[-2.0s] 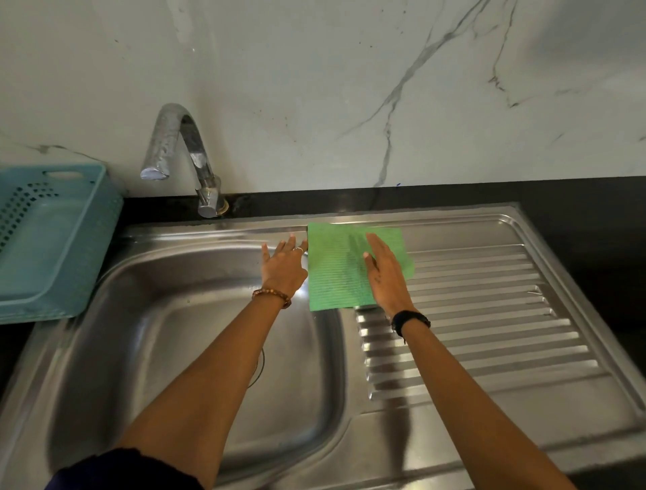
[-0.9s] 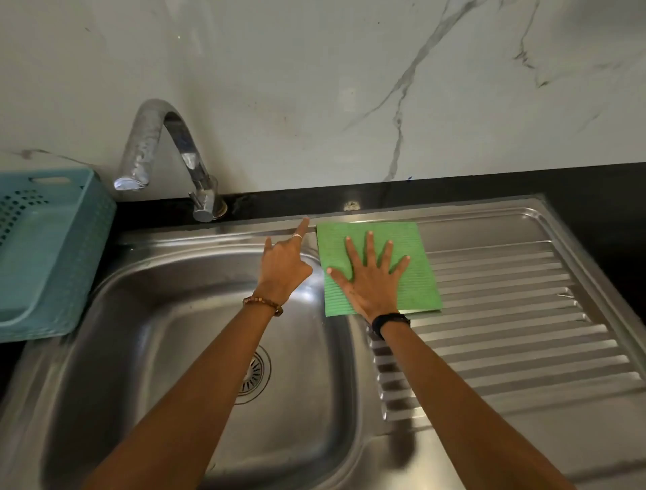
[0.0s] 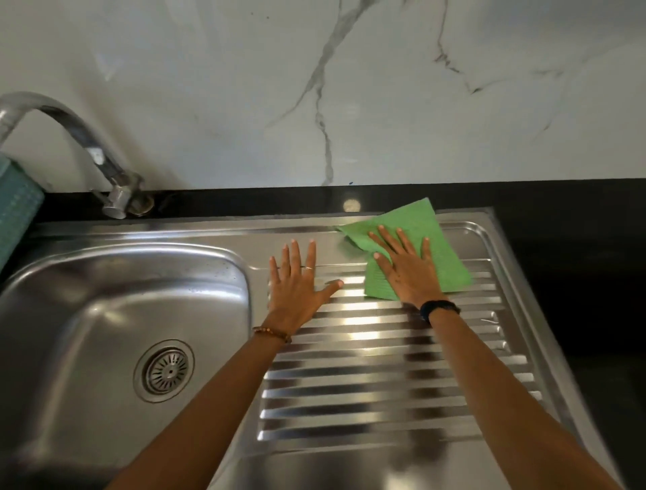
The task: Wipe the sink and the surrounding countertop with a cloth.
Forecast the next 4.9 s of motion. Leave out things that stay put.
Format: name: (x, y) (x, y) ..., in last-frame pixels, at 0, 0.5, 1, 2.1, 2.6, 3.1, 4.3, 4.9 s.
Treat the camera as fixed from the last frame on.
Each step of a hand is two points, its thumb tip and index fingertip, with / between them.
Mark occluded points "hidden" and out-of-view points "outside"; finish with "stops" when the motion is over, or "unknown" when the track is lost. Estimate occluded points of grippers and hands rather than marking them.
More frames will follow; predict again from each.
green cleaning cloth: (406, 253) (392, 258) (483, 253) (491, 298) (294, 289) (419, 305) (297, 315) (470, 333)
left hand: (341, 283)/(310, 238) (331, 274)/(308, 242) (436, 290)/(419, 251) (326, 344)/(278, 303) (279, 339)/(242, 310) (389, 380)/(354, 320) (312, 409)/(243, 371) (435, 421)/(378, 345)
right hand: (377, 255)/(373, 230) (357, 258)/(359, 231) (455, 251)/(455, 227) (449, 288)/(460, 263) (261, 305)/(259, 274) (389, 308)/(385, 279) (260, 335)/(261, 298) (439, 339)/(437, 304)

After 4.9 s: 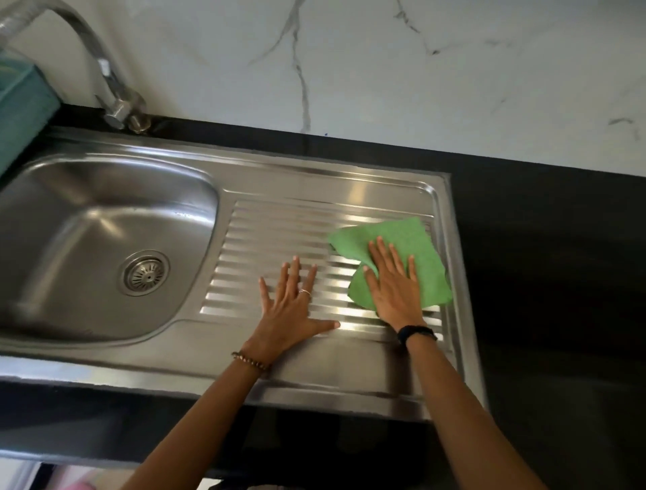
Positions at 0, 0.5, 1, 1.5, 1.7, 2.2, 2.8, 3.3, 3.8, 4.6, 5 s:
green cleaning cloth: (392, 264) (414, 283) (236, 253) (338, 286) (408, 293) (425, 319) (221, 286) (327, 325) (432, 364) (214, 327) (412, 365)
left hand: (342, 322)/(312, 261) (293, 328)/(256, 267) (217, 330)/(177, 285) (306, 345)/(276, 288) (341, 361)/(316, 304) (281, 359)/(254, 295) (183, 363)/(162, 307) (264, 376)/(252, 317) (290, 400)/(285, 346) (182, 397)/(129, 338) (259, 408)/(247, 339)
right hand: (367, 267)/(373, 241) (382, 275)/(404, 253) (196, 267)/(210, 237) (309, 296)/(313, 265) (385, 298)/(393, 268) (392, 319)/(411, 289) (185, 301)/(198, 266) (296, 338)/(300, 302) (411, 381)/(414, 343) (184, 363)/(177, 330) (399, 385)/(396, 346)

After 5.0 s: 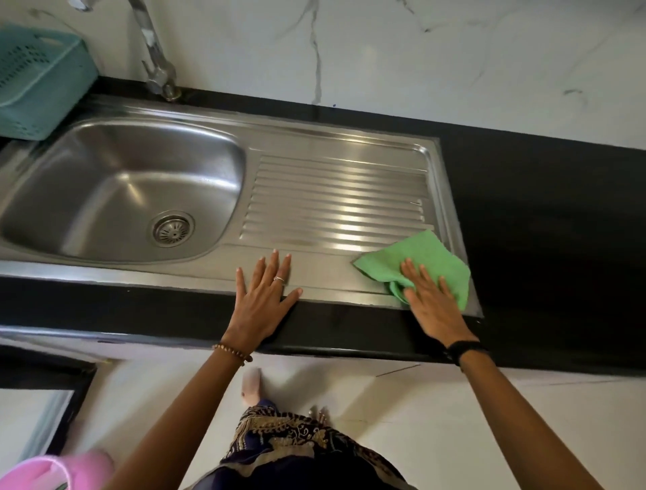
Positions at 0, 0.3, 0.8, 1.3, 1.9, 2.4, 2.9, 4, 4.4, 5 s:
green cleaning cloth: (418, 272) (428, 295) (249, 262) (164, 263) (27, 265) (116, 265) outside (3, 207) (55, 182) (75, 196)
left hand: (303, 289)/(286, 249) (294, 292)/(275, 255) (145, 294)/(147, 262) (64, 279)/(81, 255) outside outside outside outside (11, 170)/(11, 147) (4, 184)/(16, 156)
right hand: (408, 287)/(404, 260) (417, 309)/(414, 282) (233, 286)/(221, 270) (153, 284)/(138, 261) (28, 267)/(27, 250) (110, 275)/(88, 257) outside outside/(22, 186) (43, 156)/(51, 166) (60, 171)/(62, 189)

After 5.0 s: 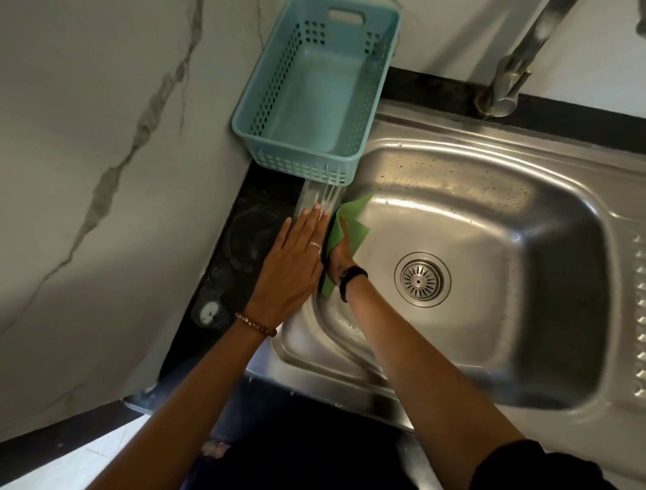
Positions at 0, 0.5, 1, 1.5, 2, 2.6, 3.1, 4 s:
green cleaning cloth: (341, 240) (358, 334) (332, 295) (373, 182) (460, 184) (486, 192) (476, 193) (541, 214)
left hand: (312, 253)/(322, 212) (310, 281)/(323, 244) (322, 244)/(335, 207) (338, 224)/(350, 195) (378, 178)/(395, 127) (380, 177)/(407, 126) (411, 188)/(453, 133) (413, 189)/(455, 131)
right hand: (337, 214)/(319, 223) (353, 340)/(342, 339) (327, 263)/(306, 275) (380, 164)/(366, 161) (487, 176)/(470, 163) (492, 196)/(466, 183) (485, 176)/(481, 193) (542, 238)/(533, 217)

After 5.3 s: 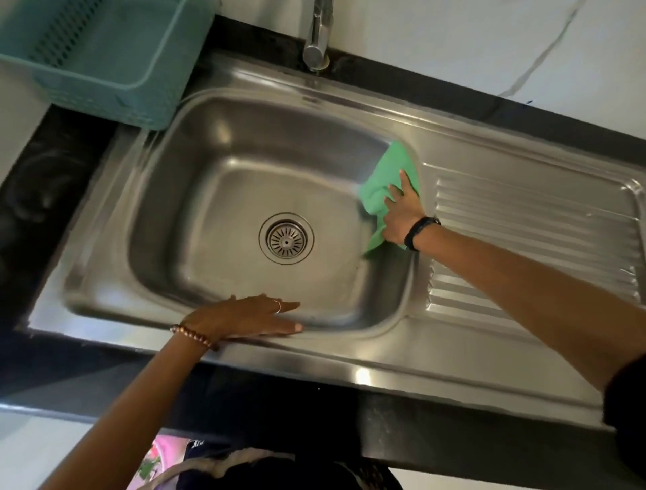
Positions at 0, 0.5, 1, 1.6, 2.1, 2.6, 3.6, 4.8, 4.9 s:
green cleaning cloth: (389, 192) (386, 218) (359, 298) (198, 289) (178, 209) (260, 204) (231, 205) (206, 181) (172, 131)
left hand: (303, 328)/(303, 301) (274, 334)/(281, 301) (208, 315)/(222, 282) (163, 301)/(153, 209) (62, 192)/(130, 194) (174, 151)/(202, 190) (195, 149)/(262, 163) (163, 199)/(182, 114) (123, 153)/(133, 50)
right hand: (378, 231)/(386, 207) (378, 236)/(384, 219) (341, 311)/(357, 304) (197, 284)/(218, 292) (210, 203)/(194, 198) (311, 196)/(298, 204) (241, 169)/(238, 143) (238, 206)/(244, 132) (209, 162)/(218, 81)

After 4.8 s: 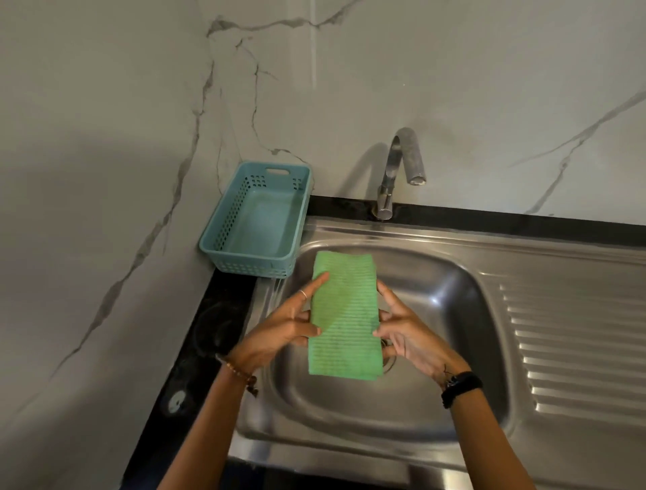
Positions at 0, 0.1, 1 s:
green cleaning cloth: (345, 315) (323, 285) (267, 221)
left hand: (321, 333)/(329, 274) (298, 305)/(302, 242) (263, 211)/(262, 211)
right hand: (368, 331)/(364, 277) (347, 302)/(346, 249) (273, 200)/(273, 204)

